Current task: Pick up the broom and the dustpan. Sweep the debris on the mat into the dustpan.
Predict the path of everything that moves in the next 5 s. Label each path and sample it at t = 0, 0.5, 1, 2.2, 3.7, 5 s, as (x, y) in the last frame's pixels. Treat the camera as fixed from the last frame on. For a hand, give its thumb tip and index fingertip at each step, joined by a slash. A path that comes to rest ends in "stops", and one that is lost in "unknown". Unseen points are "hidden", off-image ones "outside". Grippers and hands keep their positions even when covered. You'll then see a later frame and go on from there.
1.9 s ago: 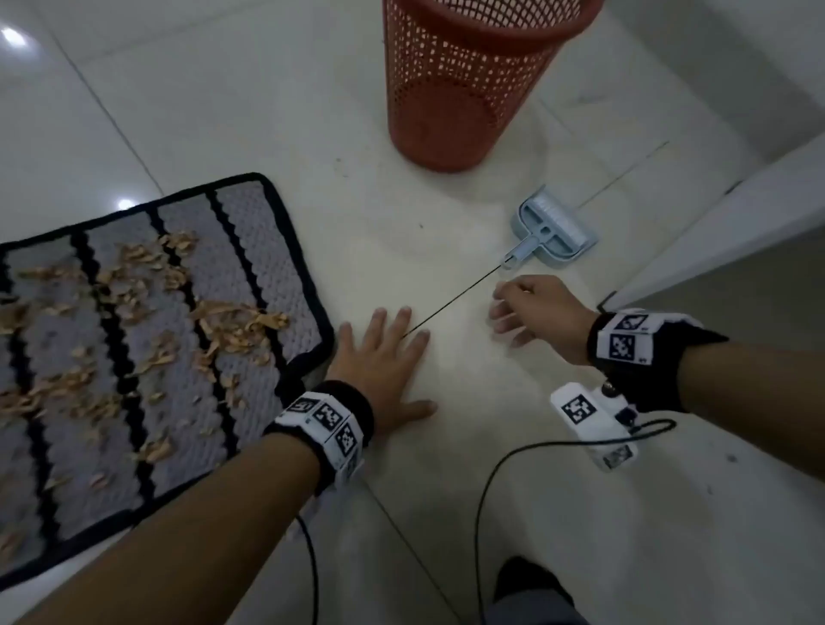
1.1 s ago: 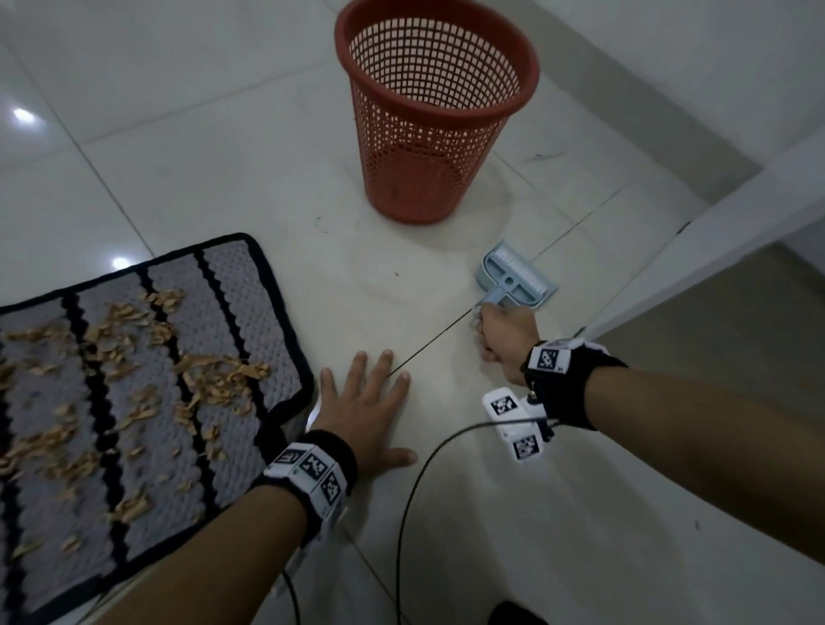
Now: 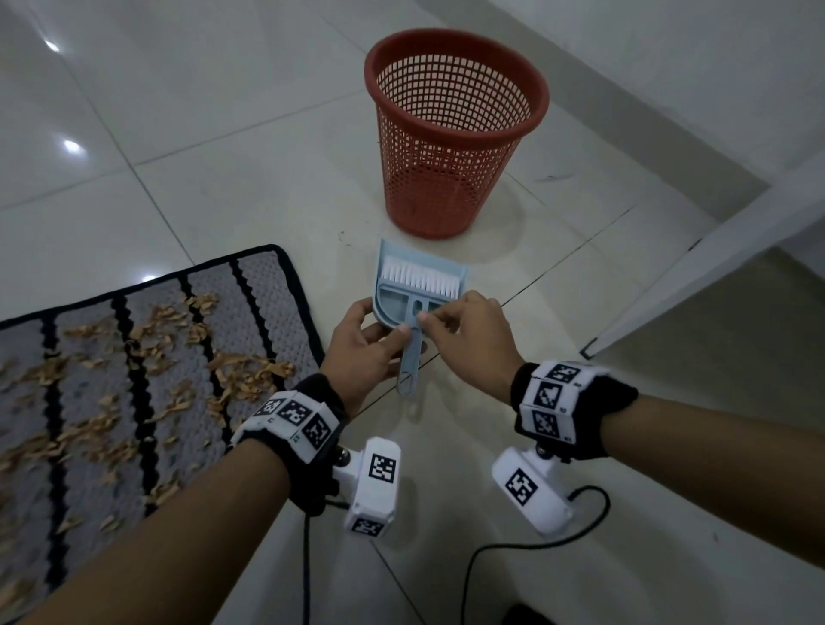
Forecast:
small light blue dustpan: (416, 290) (412, 314) (119, 381) outside outside outside
small light blue hand brush: (416, 291) (438, 256) (190, 275) outside outside outside
pile of tan debris flakes: (144, 380) (144, 380) (144, 380) (144, 380) (144, 380) outside
left hand: (409, 326)/(395, 306) (398, 348)/(388, 326) (79, 400)/(87, 366) outside outside outside
right hand: (420, 310)/(424, 332) (445, 264)/(448, 294) (218, 264)/(234, 279) outside outside outside

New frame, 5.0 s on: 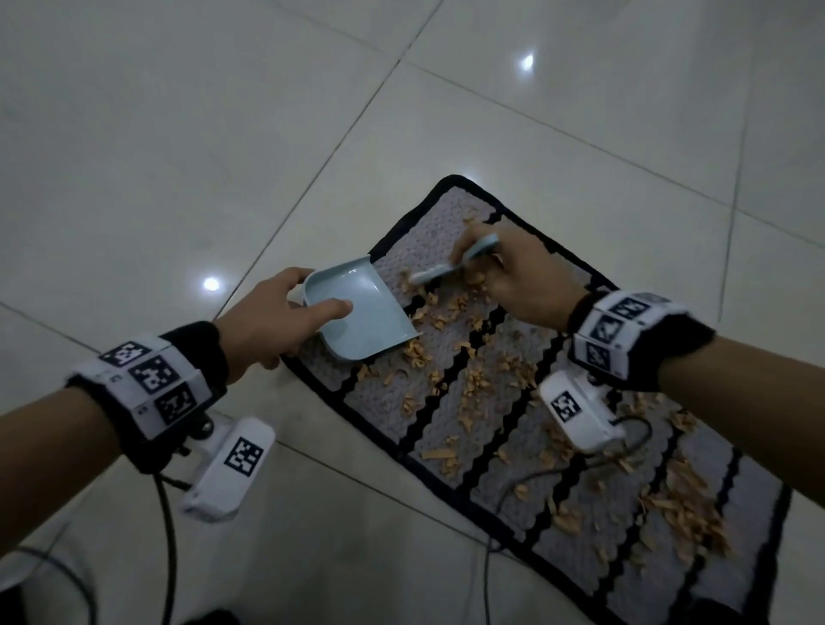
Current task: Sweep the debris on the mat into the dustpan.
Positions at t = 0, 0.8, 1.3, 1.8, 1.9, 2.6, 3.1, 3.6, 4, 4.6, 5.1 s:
small light blue dustpan: (360, 309) (364, 305) (347, 310) (276, 367) (276, 385) (327, 411) (354, 367) (365, 350) stops
small light blue hand brush: (446, 267) (478, 272) (432, 279) (410, 322) (388, 339) (468, 267) (491, 254) (456, 284) (448, 285) (464, 277) (421, 308)
pile of tan debris flakes: (449, 316) (456, 309) (439, 313) (386, 374) (364, 380) (437, 323) (437, 323) (429, 326) (429, 327) (434, 324) (408, 351)
left hand: (352, 294)/(327, 274) (353, 293)/(332, 268) (331, 298)/(314, 274) (250, 370)/(245, 327) (250, 399)/(241, 343) (322, 496)/(301, 360) (356, 432)/(317, 318) (365, 413)/(333, 300) (365, 413)/(336, 299) (365, 410)/(340, 296) (368, 412)/(341, 294)
right hand: (480, 258)/(461, 263) (508, 266)/(490, 265) (463, 278)/(444, 272) (414, 297)/(427, 297) (393, 315)/(414, 316) (468, 249)/(467, 249) (487, 245)/(499, 272) (452, 276)/(461, 298) (450, 275)/(457, 299) (460, 253)/(470, 277) (420, 298)/(426, 311)

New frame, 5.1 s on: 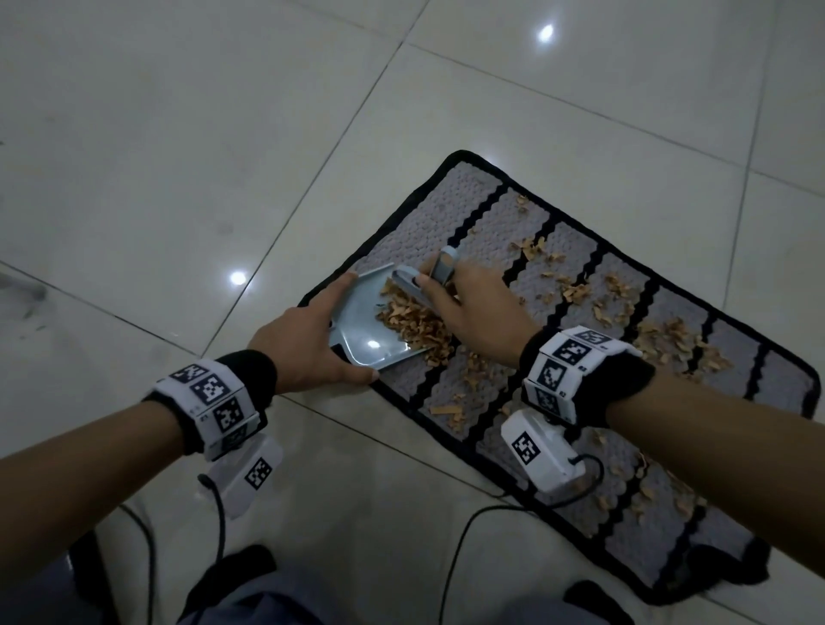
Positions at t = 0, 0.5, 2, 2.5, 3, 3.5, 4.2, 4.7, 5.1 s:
small light blue dustpan: (375, 318) (376, 319) (375, 331) (386, 337) (396, 336) (394, 337) (398, 325) (422, 298) (442, 294)
small light blue hand brush: (423, 281) (476, 324) (473, 338) (505, 260) (450, 283) (426, 262) (430, 297) (537, 212) (496, 215)
pile of tan debris flakes: (412, 321) (408, 319) (406, 323) (412, 323) (410, 323) (398, 338) (400, 330) (424, 309) (441, 303)
left hand: (378, 377)/(351, 273) (377, 375)/(359, 272) (366, 391)/(348, 284) (387, 395)/(349, 292) (402, 391)/(359, 298) (403, 393)/(360, 303) (396, 380)/(372, 279) (419, 355)/(398, 258) (439, 346)/(416, 254)
right hand: (421, 271)/(428, 285) (467, 309)/(476, 322) (464, 327)/(477, 335) (512, 233)/(507, 253) (444, 282)/(451, 294) (439, 257)/(438, 266) (432, 302)/(439, 315) (547, 193)/(540, 210) (510, 219)/(502, 216)

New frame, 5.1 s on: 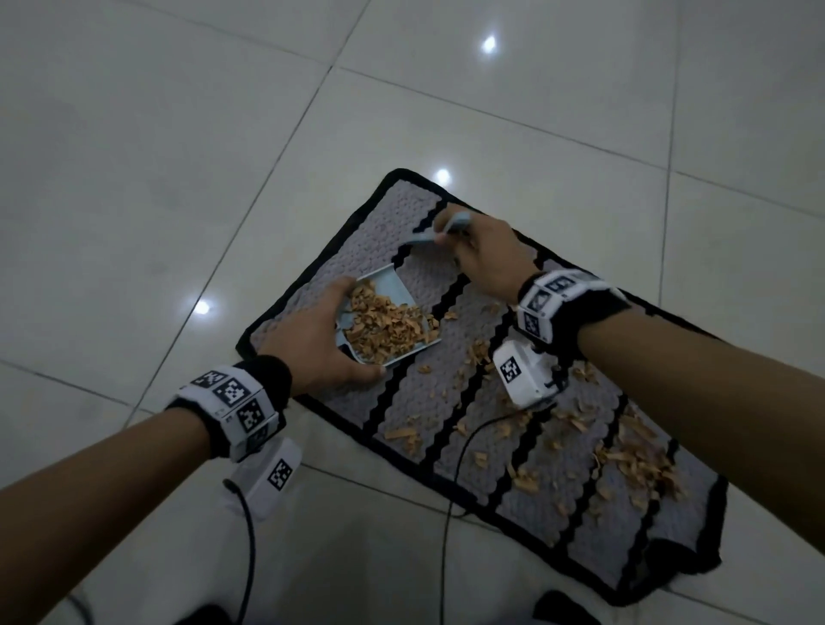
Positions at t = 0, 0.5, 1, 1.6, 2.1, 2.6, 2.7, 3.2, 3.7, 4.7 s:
small light blue hand brush: (434, 233) (504, 223) (475, 193) (466, 269) (459, 239) (459, 237) (456, 262) (451, 195) (463, 302) (443, 293)
pile of tan debris flakes: (387, 326) (397, 320) (400, 316) (398, 318) (378, 334) (383, 332) stops
left hand: (387, 371)/(358, 279) (394, 363)/(369, 270) (395, 361)/(375, 269) (395, 361)/(370, 268) (372, 381)/(351, 285) (379, 378)/(352, 286) (379, 380)/(354, 286) (380, 379)/(353, 286) (384, 379)/(354, 285) (379, 383)/(360, 288)
right hand: (449, 237)/(441, 234) (510, 212)/(511, 219) (483, 185)/(485, 194) (479, 267)/(476, 275) (474, 245)/(470, 247) (469, 241)/(467, 244) (469, 268)/(467, 271) (456, 200)/(457, 202) (475, 300)/(467, 305) (435, 294)/(439, 305)

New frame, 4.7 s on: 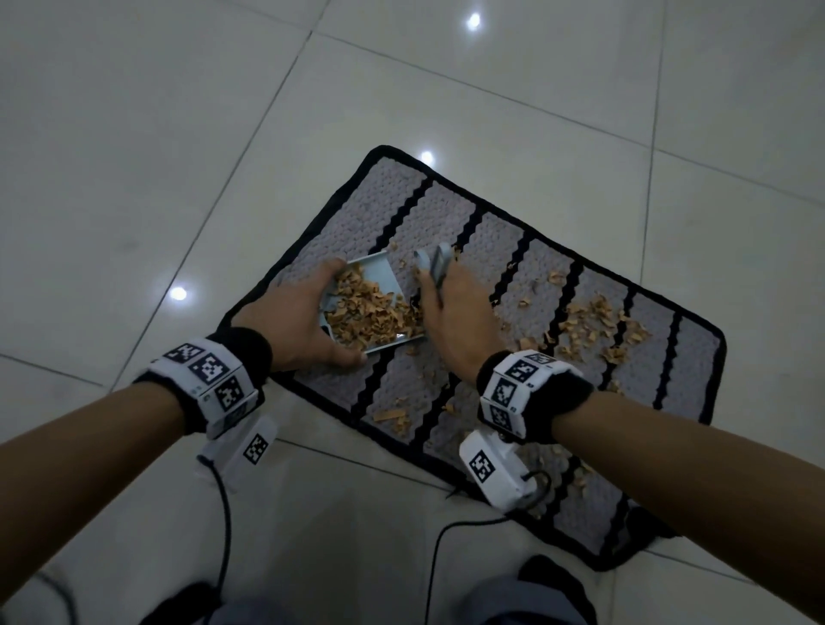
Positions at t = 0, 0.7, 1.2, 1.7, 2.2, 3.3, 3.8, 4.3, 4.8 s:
small light blue dustpan: (373, 303) (367, 305) (332, 340) (323, 361) (305, 375) (311, 385) (313, 383) (323, 378) (320, 376)
small light blue hand brush: (431, 268) (418, 251) (399, 254) (398, 282) (437, 400) (433, 350) (432, 345) (421, 272) (423, 306)
pile of tan debris flakes: (371, 312) (362, 315) (326, 351) (318, 370) (299, 385) (307, 394) (309, 392) (318, 386) (316, 385)
left hand: (366, 360)/(345, 264) (365, 359)/(338, 264) (331, 400)/(300, 298) (319, 425)/(291, 315) (301, 444)/(284, 329) (304, 457)/(292, 340) (308, 455)/(291, 338) (321, 449)/(296, 334) (316, 447)/(288, 333)
right hand: (422, 269)/(426, 281) (420, 238)/(413, 244) (412, 254)/(407, 250) (410, 280)/(404, 277) (434, 391)/(438, 399) (437, 344)/(433, 345) (431, 337)/(428, 337) (428, 267)/(421, 265) (432, 304)/(424, 300)

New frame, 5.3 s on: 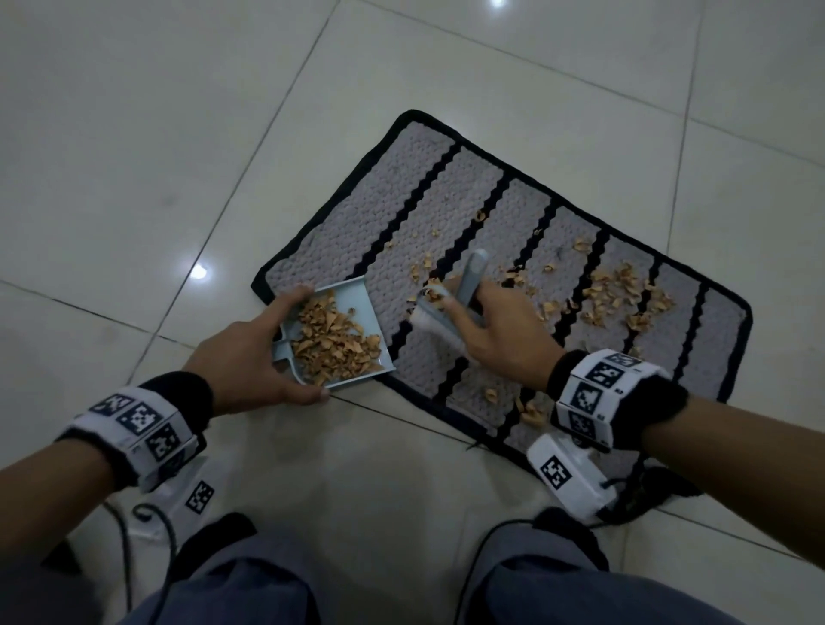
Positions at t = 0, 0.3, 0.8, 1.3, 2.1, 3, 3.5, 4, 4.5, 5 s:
small light blue dustpan: (338, 332) (345, 333) (354, 331) (361, 328) (403, 307) (405, 306) (416, 314) (381, 327) (375, 341) (385, 340)
small light blue hand brush: (447, 311) (436, 308) (403, 207) (463, 226) (582, 233) (449, 279) (469, 277) (500, 270) (486, 321) (490, 286)
pile of tan debris flakes: (333, 341) (340, 340) (349, 339) (356, 337) (397, 316) (404, 311) (417, 317) (380, 330) (375, 343) (384, 342)
left hand: (331, 397)/(311, 291) (341, 394)/(321, 290) (349, 393)/(328, 290) (356, 390)/(332, 288) (395, 366)/(378, 262) (403, 363)/(380, 261) (408, 377)/(385, 266) (372, 390)/(350, 282) (372, 401)/(347, 297) (384, 398)/(354, 296)
right hand: (443, 298)/(454, 310) (432, 293)/(447, 312) (411, 209)/(405, 205) (473, 224)/(466, 223) (575, 228)/(572, 231) (452, 282)/(447, 280) (473, 275)/(465, 263) (508, 263)/(500, 262) (493, 312)/(488, 317) (493, 275)/(488, 281)

